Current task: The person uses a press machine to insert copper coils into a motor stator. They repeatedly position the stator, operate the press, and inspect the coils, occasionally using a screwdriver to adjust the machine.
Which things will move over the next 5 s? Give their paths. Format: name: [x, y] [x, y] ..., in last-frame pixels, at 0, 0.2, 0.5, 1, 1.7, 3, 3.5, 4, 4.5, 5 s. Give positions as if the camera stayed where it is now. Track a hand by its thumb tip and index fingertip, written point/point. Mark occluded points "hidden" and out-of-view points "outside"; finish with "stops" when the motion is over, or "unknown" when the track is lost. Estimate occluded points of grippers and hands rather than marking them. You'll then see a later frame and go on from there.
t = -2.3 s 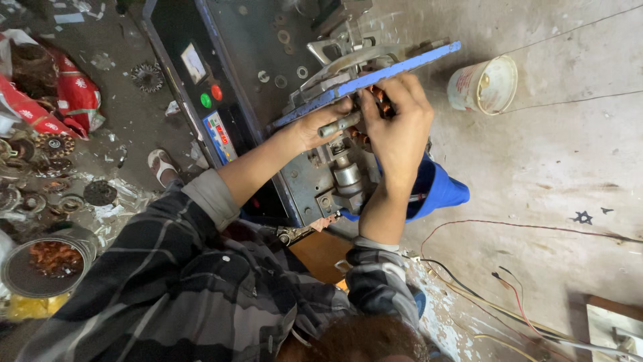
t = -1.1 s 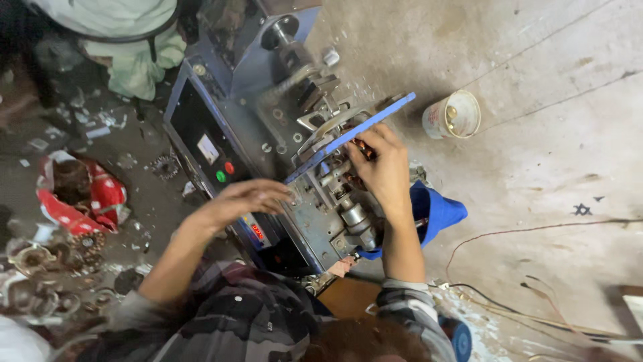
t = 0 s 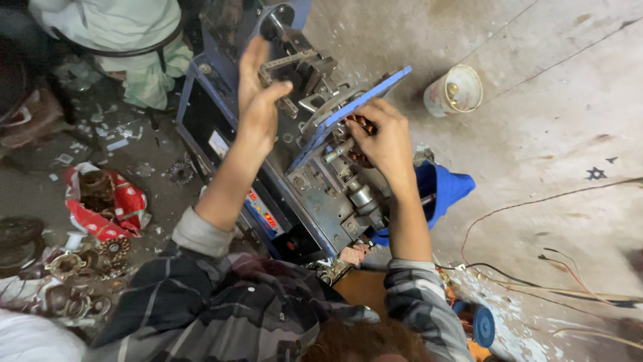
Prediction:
left hand: [285, 83]/[255, 35] [278, 144]/[278, 142] [347, 159]/[325, 127] [355, 156]/[338, 126] [352, 167]/[337, 132] [335, 126]/[345, 117] [335, 121]/[348, 113] [333, 129]/[342, 124] [234, 178]/[225, 170] [223, 172]/[225, 166]
right hand: [350, 123]/[353, 108] [351, 119]/[357, 106] [351, 119]/[358, 106] [353, 121]/[358, 104] [356, 146]/[370, 123] [357, 125]/[359, 112] [355, 121]/[357, 108] stops

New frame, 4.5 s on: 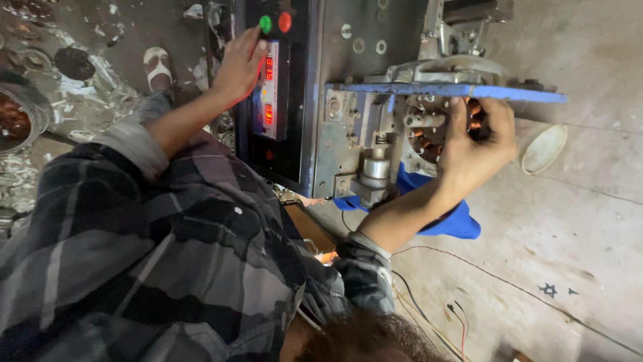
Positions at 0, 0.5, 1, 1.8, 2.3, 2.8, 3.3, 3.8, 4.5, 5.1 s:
left hand: [264, 44]/[258, 23] [259, 25]/[263, 19] [369, 115]/[388, 108] [437, 105]/[445, 99] [432, 101]/[439, 96] [431, 94]/[440, 94] [435, 100]/[444, 96] [433, 103]/[441, 105] [434, 98]/[441, 96] [432, 100]/[440, 95]

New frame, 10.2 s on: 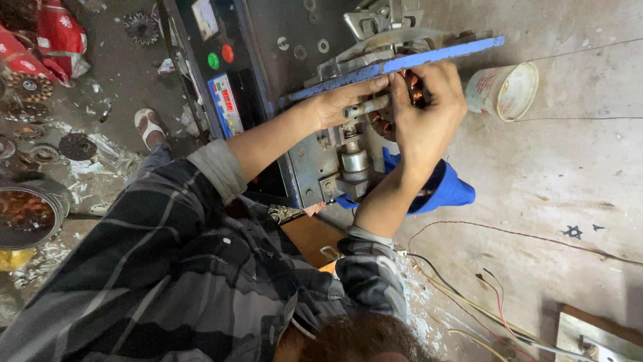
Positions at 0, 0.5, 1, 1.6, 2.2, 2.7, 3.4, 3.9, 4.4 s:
left hand: [382, 85]/[389, 81] [381, 83]/[387, 79] [382, 82]/[391, 86] [381, 83]/[389, 80] [383, 84]/[389, 80] [383, 84]/[390, 75] [375, 87]/[389, 83] [306, 76]/[327, 63] outside

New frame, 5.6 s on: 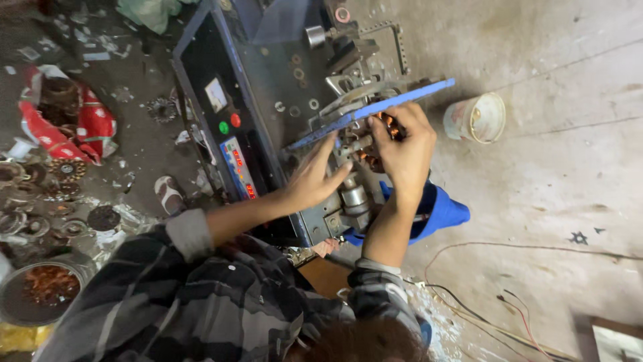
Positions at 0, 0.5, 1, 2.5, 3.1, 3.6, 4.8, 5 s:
motor stator with copper coils and shaft: [378, 139] [380, 143] [366, 156] [377, 142] [377, 137] stops
left hand: [347, 165]/[339, 131] [371, 161]/[359, 123] [358, 174]/[362, 143] [357, 123]/[369, 122] [351, 121]/[366, 123] [233, 148]/[225, 142] [361, 105]/[367, 116] [379, 103]/[380, 100]
right hand: [374, 120]/[385, 109] [377, 128]/[386, 114] [369, 153]/[388, 134] [373, 126]/[378, 116] [373, 116]/[380, 108] [373, 118]/[381, 112] [371, 120]/[378, 109] [368, 117]/[377, 112]

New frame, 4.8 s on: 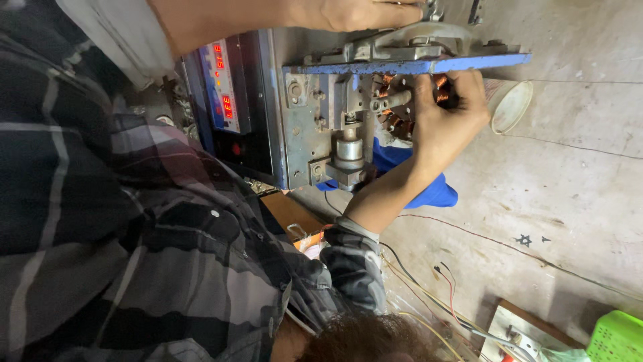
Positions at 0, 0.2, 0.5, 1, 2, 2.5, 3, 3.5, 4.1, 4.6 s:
left hand: [417, 47]/[413, 64] [429, 51]/[435, 48] [408, 62]/[426, 72] [407, 49]/[424, 53] [389, 17]/outside [198, 42]/[198, 16] [192, 78]/[197, 36] [339, 97]/[354, 75] [403, 77]/[414, 70] [401, 76]/[413, 65]

